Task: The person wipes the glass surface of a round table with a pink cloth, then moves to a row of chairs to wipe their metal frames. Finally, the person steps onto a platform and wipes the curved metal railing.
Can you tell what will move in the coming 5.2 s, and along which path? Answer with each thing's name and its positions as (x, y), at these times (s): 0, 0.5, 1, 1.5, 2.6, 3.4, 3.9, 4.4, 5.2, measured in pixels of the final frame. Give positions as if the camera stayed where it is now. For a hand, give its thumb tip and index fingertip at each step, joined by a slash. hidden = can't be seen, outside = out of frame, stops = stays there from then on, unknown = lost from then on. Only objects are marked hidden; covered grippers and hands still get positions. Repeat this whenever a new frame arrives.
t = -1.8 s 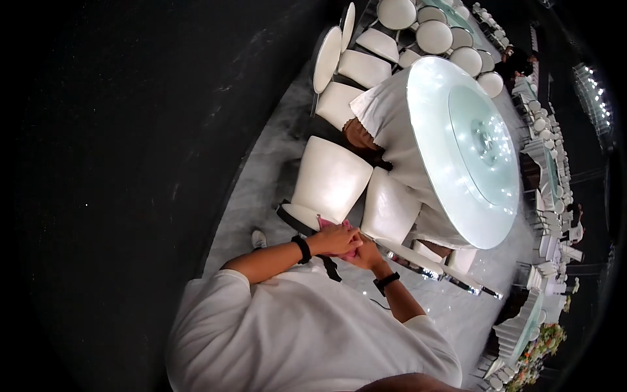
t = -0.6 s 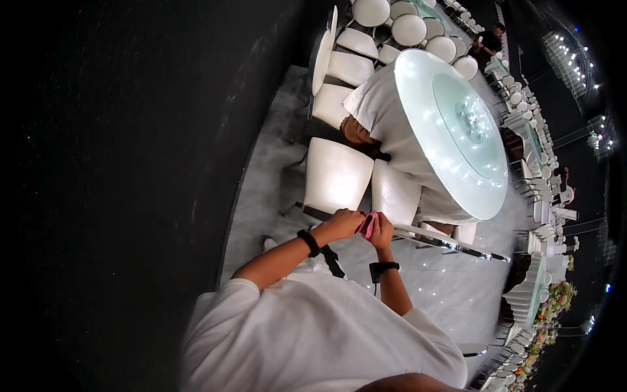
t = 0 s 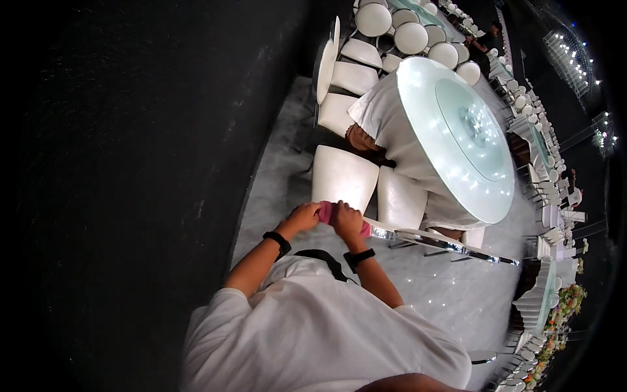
pink cloth: (331, 214) (371, 228) (380, 232) (387, 236) (353, 225) (345, 218) (369, 224) (360, 220) (349, 219)
left hand: (321, 211)/(320, 207) (365, 228)/(371, 217) (381, 228)/(386, 223) (383, 227)/(384, 224) (342, 211)/(344, 207) (331, 212)/(336, 206) (354, 222)/(369, 212) (349, 219)/(358, 214) (333, 219)/(347, 209)
right hand: (336, 209)/(340, 207) (378, 227)/(377, 221) (385, 227)/(386, 222) (391, 247)/(395, 233) (361, 221)/(361, 211) (356, 210)/(359, 209) (383, 213)/(381, 213) (371, 215)/(373, 214) (359, 213)/(363, 213)

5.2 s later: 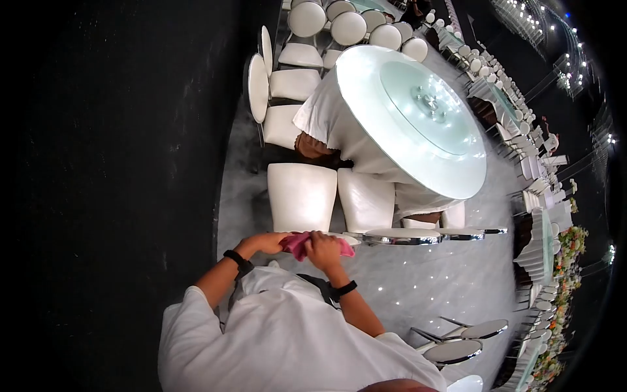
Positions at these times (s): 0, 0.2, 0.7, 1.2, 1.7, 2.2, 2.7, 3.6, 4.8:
pink cloth: (302, 245) (305, 245) (351, 243) (357, 249) (429, 234) (435, 234) (439, 239) (483, 232) (504, 230)
left hand: (286, 248)/(299, 233) (292, 253)/(301, 246) (350, 248)/(343, 242) (352, 248)/(344, 241) (421, 236)/(422, 225) (430, 246)/(439, 229) (440, 240)/(437, 238) (479, 236)/(480, 229) (501, 231)/(501, 226)
right hand: (309, 238)/(314, 236) (306, 245)/(310, 238) (356, 239)/(354, 237) (371, 243)/(369, 242) (435, 239)/(440, 232) (440, 238)/(441, 234) (442, 245)/(442, 237) (481, 241)/(486, 233) (505, 235)/(508, 229)

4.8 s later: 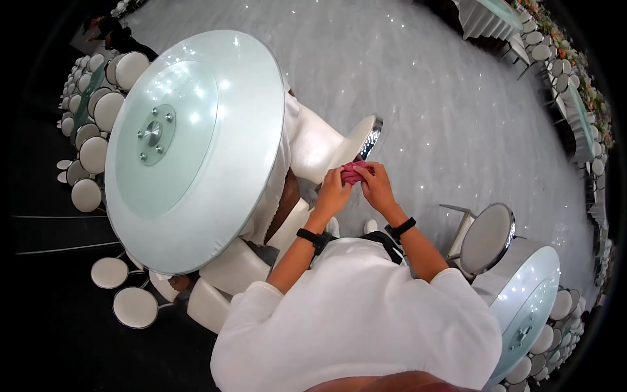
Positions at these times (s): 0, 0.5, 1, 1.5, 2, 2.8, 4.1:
pink cloth: (353, 172) (375, 136) (374, 134) (372, 113) (366, 116) (322, 65) (249, 83)
left hand: (349, 179)/(342, 167) (375, 140)/(364, 134) (378, 141)/(366, 128) (379, 116)/(368, 111) (371, 119)/(355, 122) (324, 73)/(317, 77) (276, 83)/(266, 87)
right hand: (364, 178)/(356, 166) (382, 138)/(373, 128) (380, 130)/(373, 123) (383, 118)/(371, 112) (372, 110)/(361, 114) (322, 59)/(310, 60) (266, 79)/(250, 84)

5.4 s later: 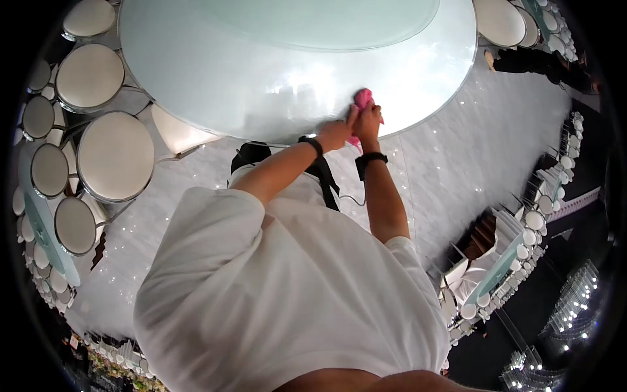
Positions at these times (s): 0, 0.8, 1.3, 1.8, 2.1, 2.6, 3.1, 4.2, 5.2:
pink cloth: (362, 106) (194, 94) (247, 75) (387, 58) (399, 53) (322, 118) (234, 153) (384, 305) (411, 309)
left hand: (344, 134)/(351, 103) (185, 131)/(179, 118) (247, 83)/(239, 70) (388, 67)/(385, 52) (397, 60)/(402, 51) (313, 123)/(333, 113) (255, 166)/(255, 164) (389, 307)/(391, 302) (418, 306)/(421, 306)
right hand: (355, 106)/(369, 99) (181, 111)/(175, 95) (244, 93)/(241, 76) (382, 96)/(374, 80) (386, 118)/(387, 99) (327, 126)/(331, 116) (261, 172)/(262, 166) (375, 307)/(376, 306) (407, 313)/(409, 311)

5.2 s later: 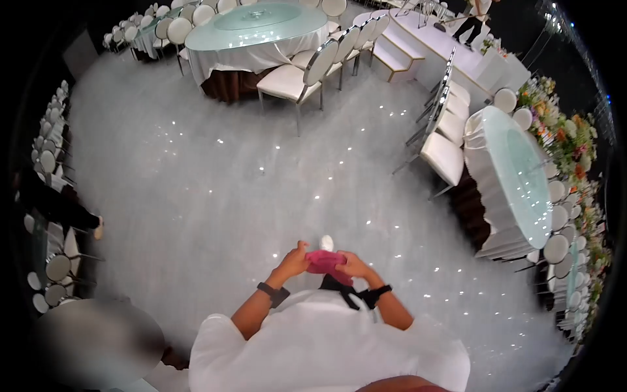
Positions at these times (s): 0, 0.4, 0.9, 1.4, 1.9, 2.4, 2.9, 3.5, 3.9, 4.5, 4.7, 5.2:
pink cloth: (325, 263) (327, 181) (321, 106) (323, 56) (333, 43) (330, 41) (346, 32) (358, 27) (355, 28) (370, 18) (374, 17) (384, 13)
left hand: (312, 254)/(310, 237) (332, 178)/(339, 157) (311, 105)/(318, 102) (321, 55)/(319, 52) (337, 39)/(331, 38) (332, 46)/(327, 39) (347, 33)/(347, 28) (359, 28)/(353, 23) (355, 29)/(348, 26) (367, 16)/(365, 15) (373, 15)/(371, 13) (381, 11)/(378, 10)
right hand: (339, 260)/(335, 255) (324, 198)/(319, 192) (327, 109)/(330, 111) (329, 61)/(330, 54) (338, 42)/(339, 35) (335, 48)/(330, 38) (349, 35)/(347, 35) (360, 27)/(357, 25) (361, 30)/(354, 24) (374, 19)/(371, 17) (378, 20)/(375, 18) (387, 13)/(386, 12)

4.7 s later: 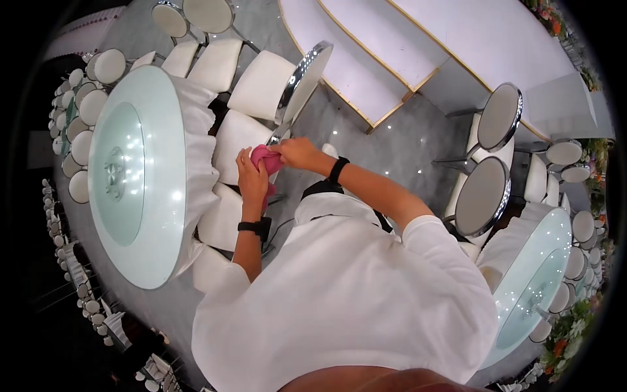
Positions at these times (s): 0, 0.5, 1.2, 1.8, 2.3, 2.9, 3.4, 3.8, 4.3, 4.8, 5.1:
pink cloth: (265, 161) (301, 74) (295, 66) (303, 53) (294, 65) (289, 76) (319, 56) (310, 49) (301, 13) (297, 64) (302, 66)
left hand: (258, 157)/(250, 147) (288, 74)/(279, 67) (264, 107)/(266, 101) (283, 57)/(288, 65) (274, 72)/(279, 77) (271, 92)/(266, 99) (313, 39)/(305, 41) (294, 46)/(286, 52) (327, 20)/(320, 31) (303, 84)/(288, 93) (305, 56)/(296, 81)
right hand: (283, 154)/(273, 147) (312, 70)/(311, 61) (293, 66)/(291, 66) (316, 55)/(307, 54) (302, 72)/(293, 66) (302, 76)/(288, 76) (327, 46)/(321, 47) (321, 45)/(313, 49) (312, 21)/(316, 21) (296, 47)/(286, 46) (326, 49)/(297, 53)

